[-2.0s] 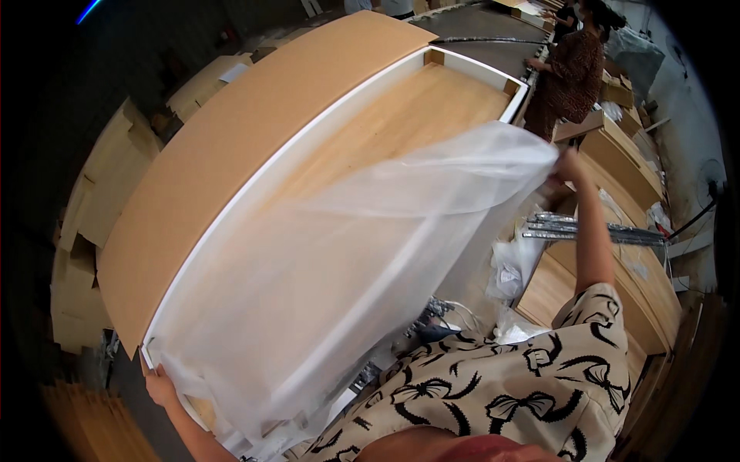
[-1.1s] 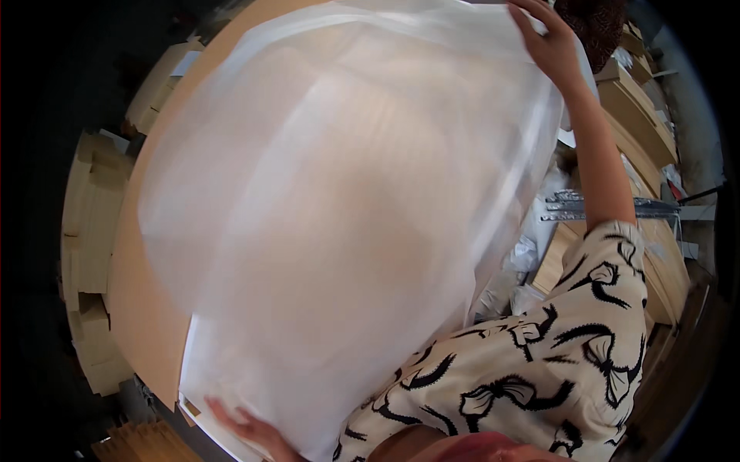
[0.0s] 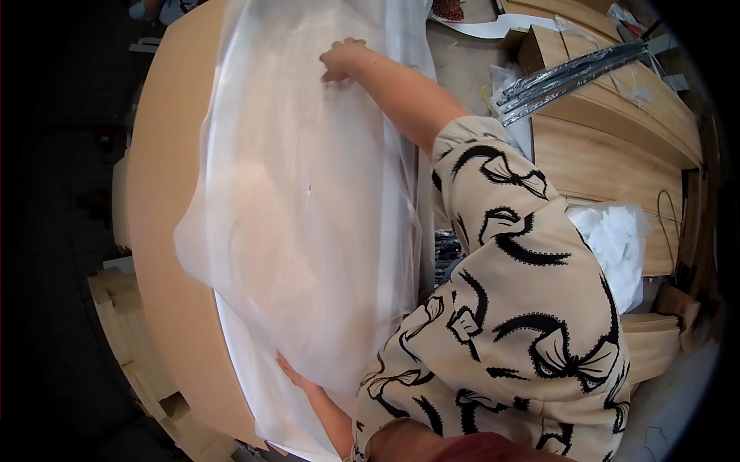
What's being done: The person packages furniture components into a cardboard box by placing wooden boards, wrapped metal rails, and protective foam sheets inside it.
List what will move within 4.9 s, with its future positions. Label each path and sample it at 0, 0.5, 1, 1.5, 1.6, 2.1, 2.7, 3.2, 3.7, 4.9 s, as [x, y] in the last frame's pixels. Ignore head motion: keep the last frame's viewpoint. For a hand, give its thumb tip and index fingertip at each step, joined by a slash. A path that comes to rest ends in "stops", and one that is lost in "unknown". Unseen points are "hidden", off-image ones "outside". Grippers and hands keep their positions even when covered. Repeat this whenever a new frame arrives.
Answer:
large translucent foam sheet: [310, 208] [304, 204] [289, 145] stops
plastic-wrapped dark metal rails: [572, 84] [572, 84] [572, 84] [572, 84] [572, 84] [552, 80] [594, 84] [629, 82] [597, 92] [363, 404]
left hand: [297, 356]/[279, 353] [298, 341]/[279, 344] [280, 330]/[264, 331] [312, 301]/[288, 292] [308, 305]/[287, 300] [298, 337]/[285, 340] [275, 282]/[265, 284] [525, 188]/[515, 156] [549, 191]/[532, 180] [345, 447]/[357, 443]
right hand: [328, 78]/[330, 61] [507, 198]/[511, 188] [544, 269]/[548, 262] [529, 166]/[528, 173] [532, 152]/[529, 158] [515, 110]/[511, 114] [546, 148]/[544, 152] [529, 160]/[520, 163] [595, 101]/[587, 106] [316, 139]/[347, 151]

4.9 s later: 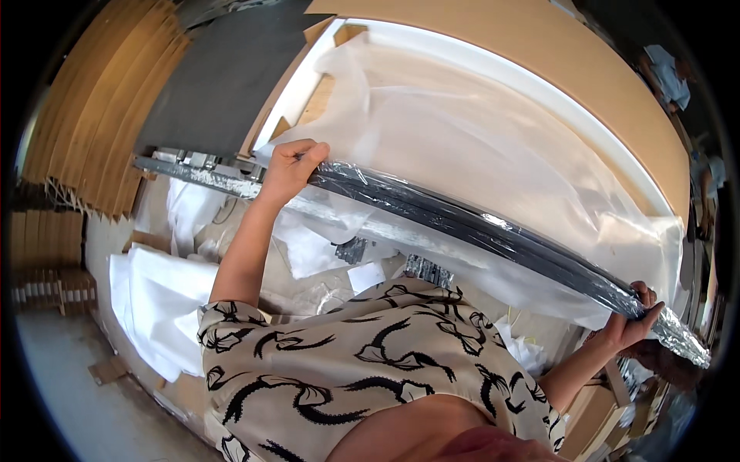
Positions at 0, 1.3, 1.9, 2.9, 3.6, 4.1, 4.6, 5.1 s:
plastic-wrapped dark metal rails: [474, 228] [524, 399] [521, 412] [509, 415] stops
left hand: [330, 147]/[324, 165] [490, 274]/[501, 262] [494, 358]/[498, 346] [512, 96]/[506, 76] [472, 59]/[474, 42] [575, 107]/[585, 101] [303, 332]/[309, 333] [261, 291]/[264, 287]
right hand: [661, 304]/[650, 310] [529, 429]/[532, 416] [522, 381]/[519, 378] [569, 299]/[556, 288] [508, 319]/[504, 316] [307, 338]/[308, 337] [236, 308]/[235, 304] [231, 291]/[231, 289]

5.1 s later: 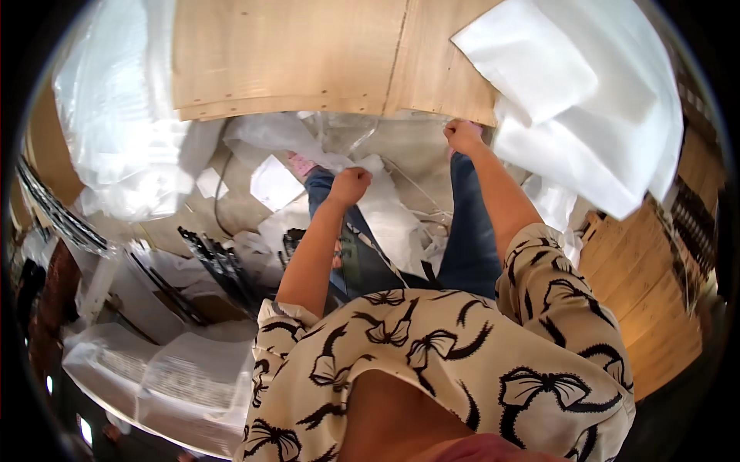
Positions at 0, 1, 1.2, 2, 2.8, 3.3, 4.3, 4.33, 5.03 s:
narrow wooden board: [445, 52] [467, 48] [464, 32] hidden hidden hidden hidden hidden hidden
clear bag of white foam pieces: [125, 104] [125, 104] [125, 104] [125, 104] [125, 104] [140, 78] hidden hidden outside
left hand: [368, 174]/[366, 176] [432, 116]/[420, 123] [431, 121]/[416, 118] [308, 331]/[296, 320] [198, 356]/[194, 347] [155, 250]/[162, 246] unknown
right hand: [444, 130]/[446, 128] [526, 120]/[537, 109] [519, 127]/[527, 124] [549, 157]/[551, 156] [149, 229]/[120, 203] [151, 141]/[143, 118] unknown

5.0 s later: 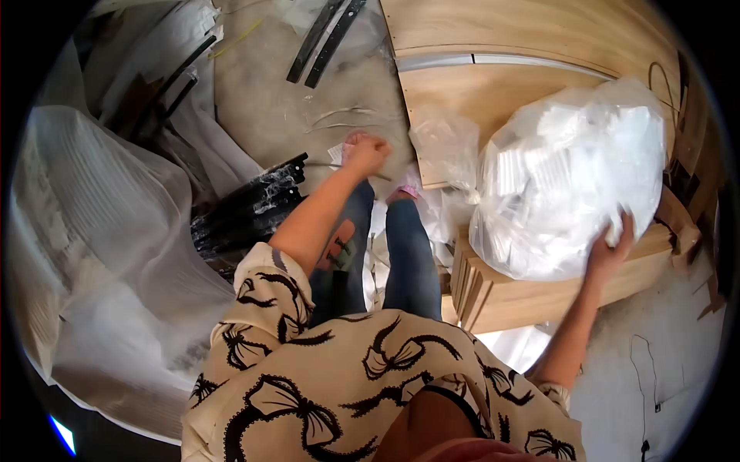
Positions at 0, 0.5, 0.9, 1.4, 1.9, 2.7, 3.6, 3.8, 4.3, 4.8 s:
clear bag of white foam pieces: [567, 179] [584, 194] stops
wide wooden board with drilled holes: [520, 25] [520, 25] [503, 52] [495, 48] [509, 67] [536, 54] [510, 47] [413, 28] [359, 8] [75, 96]
left hand: [387, 145]/[382, 143] [395, 51]/[395, 59] [414, 47]/[399, 53] [421, 55]/[408, 64] [441, 73]/[431, 73] outside unknown
right hand: [609, 228]/[625, 211] [415, 87]/[420, 67] [441, 52]/[438, 61] [449, 53]/[444, 64] [488, 138]/[479, 146] [499, 149]/[486, 148] [607, 179]/[585, 143] [601, 126]/[578, 109] [606, 138]/[592, 117] unknown

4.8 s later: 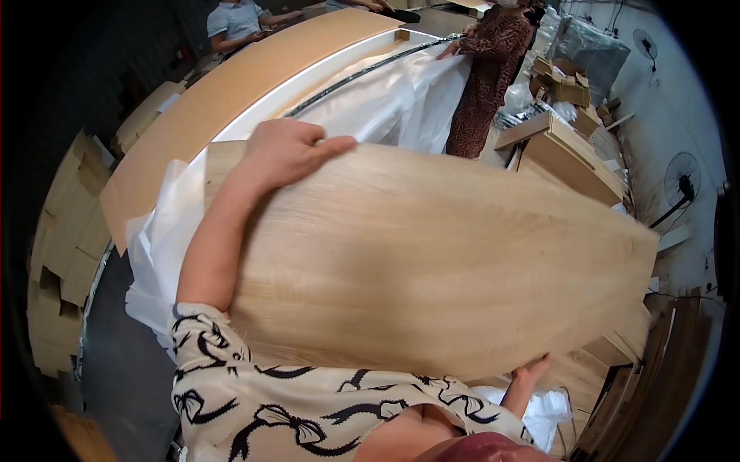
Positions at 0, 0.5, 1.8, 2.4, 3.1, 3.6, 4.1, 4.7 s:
wide wooden board with drilled holes: [422, 260] [348, 227] [305, 161] [311, 181] [313, 186] [313, 182] [315, 151] [315, 151]
left hand: [351, 145]/[311, 158] [154, 227]/[155, 247] [152, 180]/[147, 204] [181, 178]/[177, 192] [204, 213]/[189, 211] [218, 231]/[199, 230] [233, 242]/[213, 230] [253, 216]/[244, 215]
right hand: [546, 348]/[541, 335] [500, 239]/[486, 228] [386, 119]/[381, 126] [388, 115]/[378, 119] [402, 114]/[398, 126] [398, 112]/[395, 123] [369, 89]/[360, 93] [500, 322]/[495, 327]

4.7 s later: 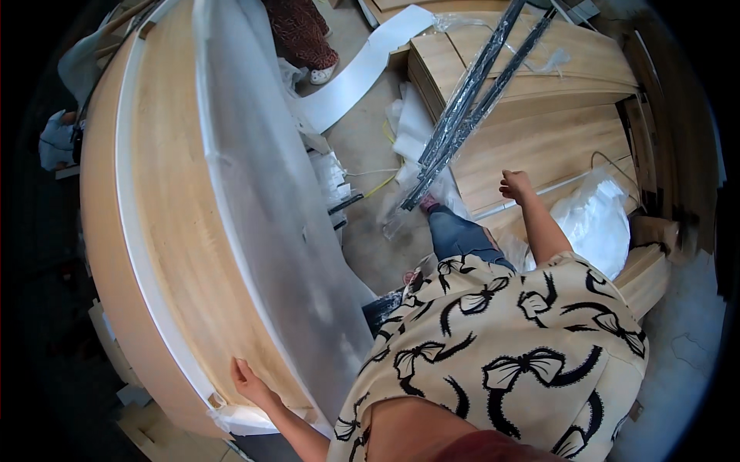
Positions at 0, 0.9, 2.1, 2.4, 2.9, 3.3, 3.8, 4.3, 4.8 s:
plastic-wrapped dark metal rails: [488, 102] [501, 40] [345, 110] [221, 306] [213, 278] [197, 180] [217, 155] [234, 151] [238, 158]
left hand: [244, 361]/[238, 361] [458, 188]/[442, 160] [393, 339]/[360, 335] [371, 407]/[354, 418] [335, 426]/[315, 431] [255, 355]/[235, 352] [244, 311]/[228, 309] [263, 281]/[245, 278] [270, 316]/[257, 311]
right hand: [499, 171]/[497, 179] [471, 141]/[469, 143] unknown

